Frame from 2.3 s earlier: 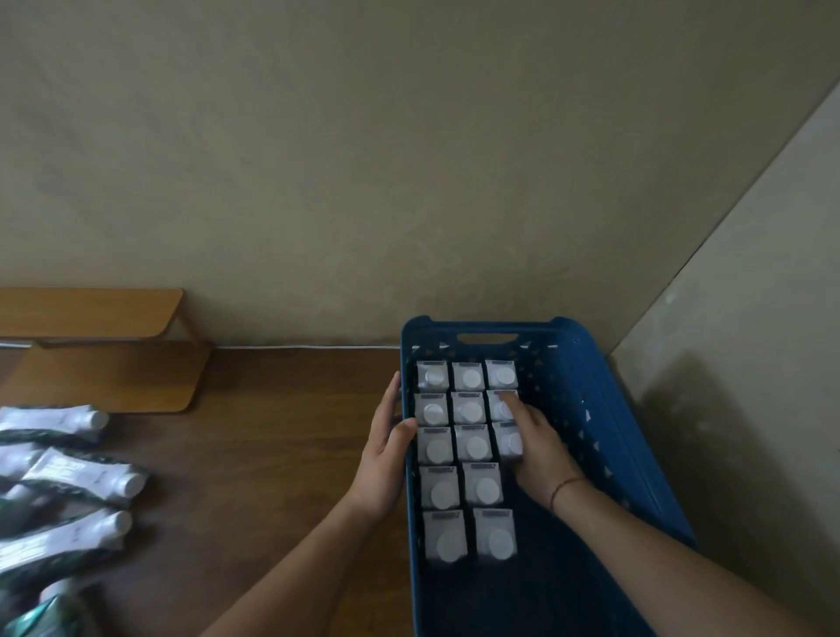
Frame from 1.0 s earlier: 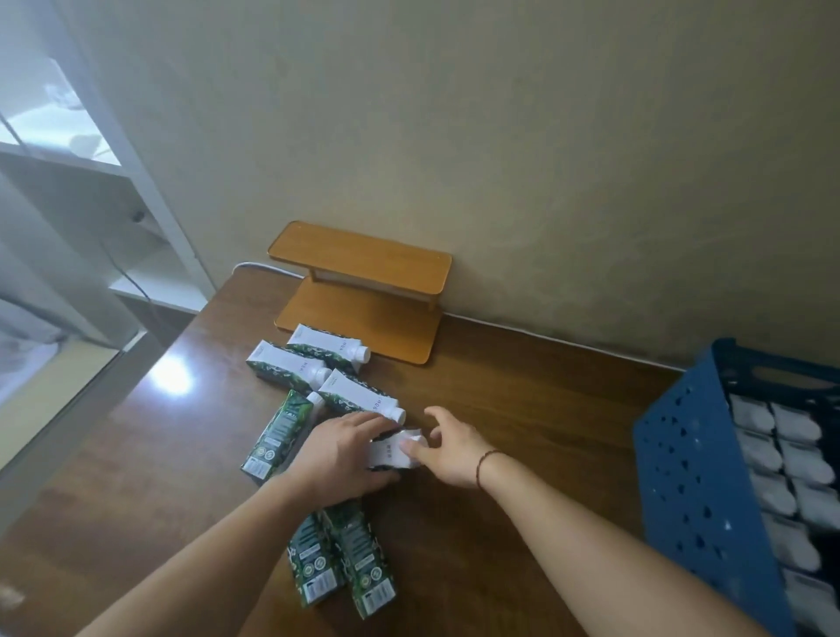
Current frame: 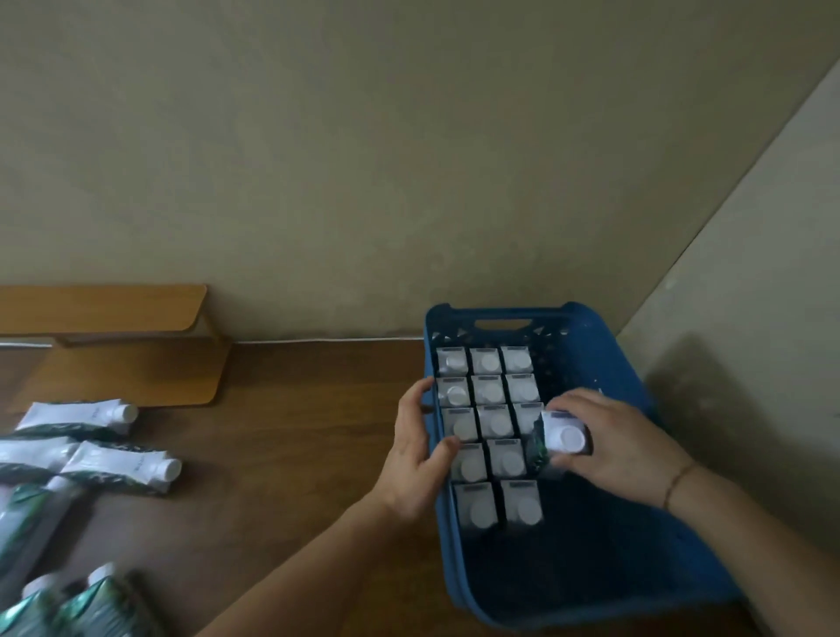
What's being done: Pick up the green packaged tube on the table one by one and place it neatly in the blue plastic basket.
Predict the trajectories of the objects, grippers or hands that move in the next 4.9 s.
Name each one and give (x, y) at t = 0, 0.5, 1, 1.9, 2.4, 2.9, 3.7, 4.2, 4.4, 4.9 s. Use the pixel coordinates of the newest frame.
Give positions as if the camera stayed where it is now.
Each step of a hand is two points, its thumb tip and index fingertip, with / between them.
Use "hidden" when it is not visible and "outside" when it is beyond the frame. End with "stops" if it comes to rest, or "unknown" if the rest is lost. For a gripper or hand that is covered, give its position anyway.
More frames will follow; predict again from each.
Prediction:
green carton with white cap: (556, 439) (543, 457) stops
green carton with white cap: (112, 608) (112, 608) outside (256, 459) (563, 415) (606, 467) (557, 497) stops
green carton with white cap: (33, 611) (33, 611) (33, 611) (33, 611) (33, 611) (33, 611) (33, 611) (33, 611) (33, 611) (71, 559)
left hand: (456, 438)/(436, 377) (430, 444)/(422, 399) (129, 590)/(161, 547) (258, 432)/(300, 440) (470, 403)/(478, 390) (447, 426)/(475, 412) (443, 428)/(474, 417) (325, 491)/(326, 446) (166, 555)/(137, 513) (118, 571)/(78, 507)
right hand: (550, 461)/(544, 415) (545, 481)/(537, 439) (201, 563)/(200, 501) (272, 450)/(293, 426) (583, 411)/(599, 347) (596, 492)/(616, 447) (557, 522)/(535, 429) (401, 427)/(394, 379) (227, 490)/(220, 440) (64, 573)/(125, 467)

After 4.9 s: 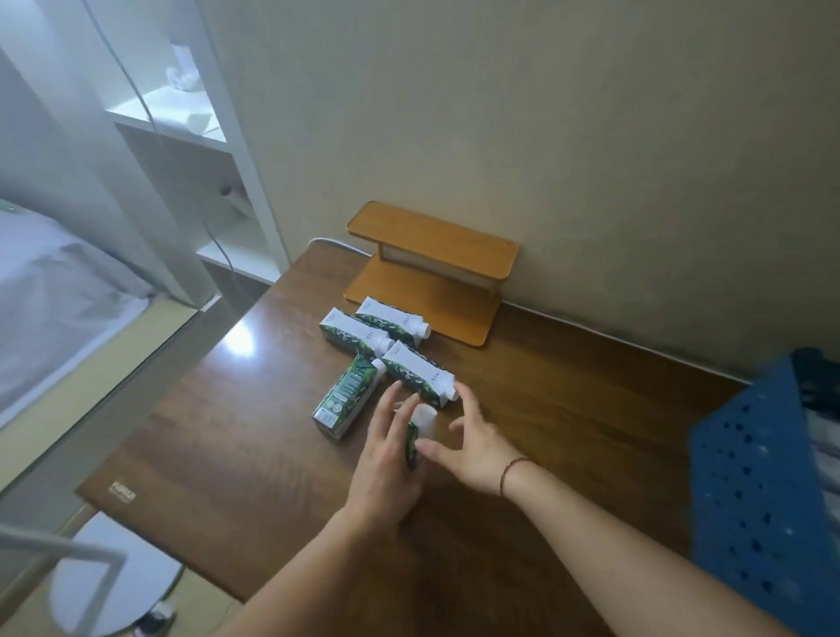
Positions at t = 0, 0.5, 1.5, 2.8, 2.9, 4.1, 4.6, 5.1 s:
green carton with white cap: (415, 433) (762, 418) outside outside stops
green carton with white cap: (419, 373) (419, 373) (419, 373) (555, 364) (621, 358) outside outside outside
green carton with white cap: (348, 397) (348, 397) (348, 397) (348, 397) (348, 397) (348, 397) (348, 397) (377, 386)
left hand: (425, 456)/(418, 395) (689, 429)/(662, 366) outside/(815, 368) (568, 382)/(556, 335) (614, 378)/(600, 328) (823, 451)/(839, 405) (495, 400)/(480, 357) (388, 407)/(371, 373)
right hand: (414, 443)/(449, 379) (766, 408)/(808, 376) outside (551, 367)/(568, 327) (624, 374)/(640, 324) outside (681, 374)/(677, 361) (432, 399)/(437, 354)

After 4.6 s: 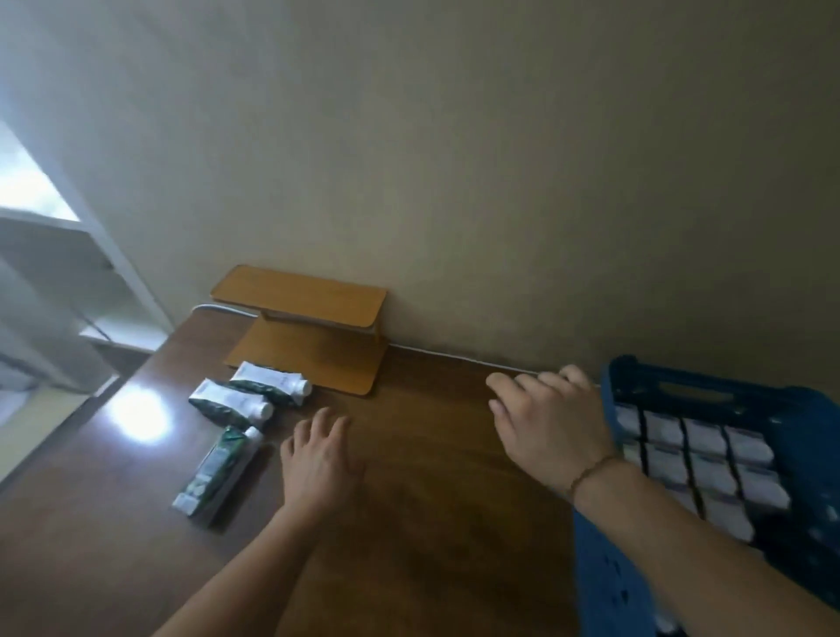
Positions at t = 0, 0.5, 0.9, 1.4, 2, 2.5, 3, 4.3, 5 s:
green carton with white cap: (217, 473) (252, 457) (400, 409) outside (775, 529) stops
green carton with white cap: (230, 405) (230, 405) (230, 405) (230, 405) (230, 405) (230, 405) (246, 412) outside (796, 580)
left hand: (367, 452)/(351, 408) (262, 477)/(243, 443) (383, 430)/(368, 376) (711, 488)/(663, 422) (687, 491)/(658, 428) (396, 435)/(390, 388) (223, 417)/(229, 381) (697, 463)/(673, 425) (679, 466)/(667, 436)
right hand: (500, 403)/(500, 390) (286, 465)/(297, 415) (384, 414)/(408, 375) (838, 502)/outside (732, 520)/(774, 491) (408, 420)/(404, 393) (287, 463)/(294, 442) outside (799, 590)/(759, 533)

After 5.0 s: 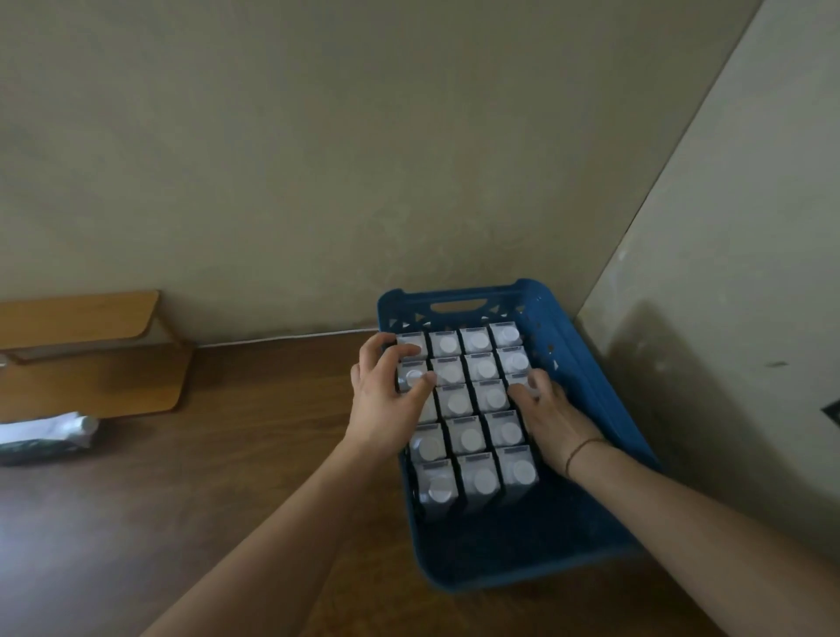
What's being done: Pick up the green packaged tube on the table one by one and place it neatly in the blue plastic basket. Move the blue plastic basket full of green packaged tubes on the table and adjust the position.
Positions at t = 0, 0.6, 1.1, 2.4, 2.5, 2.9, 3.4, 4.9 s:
blue plastic basket: (509, 436) (509, 436) (509, 436) (509, 436) (509, 436) (509, 436) (509, 436) (483, 442)
green carton with white cap: (43, 437) (43, 437) (57, 438) (558, 454) (550, 458) (550, 452) (551, 462) (557, 457)
left hand: (427, 367)/(420, 347) (121, 443)/(105, 390) (60, 454)/(55, 414) (419, 308)/(412, 289) (422, 309)/(414, 291) (423, 317)/(412, 297) (423, 322)/(415, 303) (470, 294)/(444, 306)
right hand: (539, 427)/(512, 397) (236, 398)/(233, 376) (107, 470)/(113, 430) (557, 478)/(545, 434) (565, 474)/(547, 439) (524, 469)/(538, 382) (516, 456)/(537, 419) (558, 524)/(555, 527)

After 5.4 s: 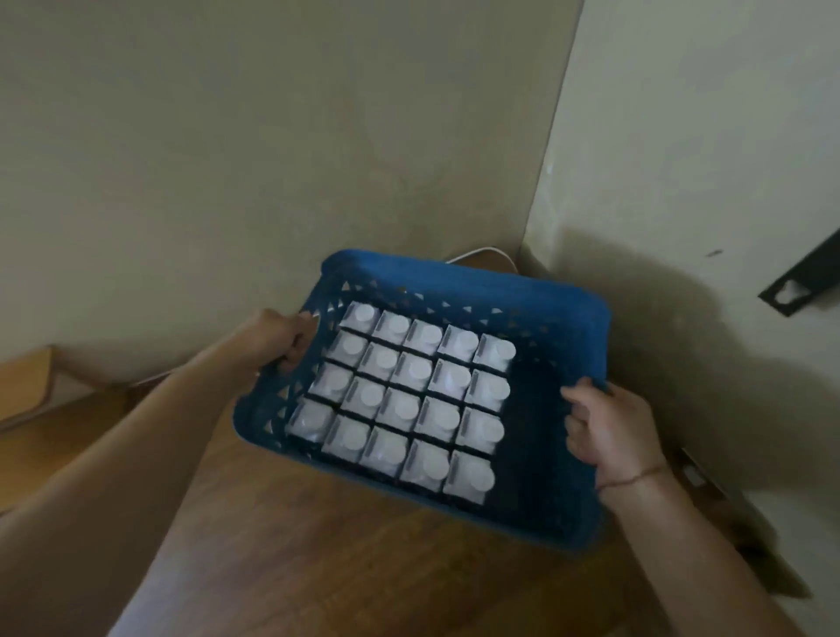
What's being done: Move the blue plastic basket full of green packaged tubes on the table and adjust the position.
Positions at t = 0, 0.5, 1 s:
blue plastic basket: (433, 394) (454, 303) (455, 281)
green carton with white cap: (450, 380) (447, 295) (451, 270)
green carton with white cap: (487, 390) (478, 284) (478, 259)
green carton with white cap: (360, 317) (336, 290) (351, 267)
green carton with white cap: (391, 327) (370, 287) (381, 265)
green carton with white cap: (424, 336) (402, 277) (411, 254)
green carton with white cap: (458, 344) (432, 264) (437, 241)
green carton with white cap: (495, 352) (461, 253) (463, 229)
left hand: (312, 313)/(298, 342) (308, 311)/(317, 335) (341, 307)/(328, 295)
right hand: (563, 388)/(592, 397) (533, 224)/(543, 239) (551, 249)/(553, 233)

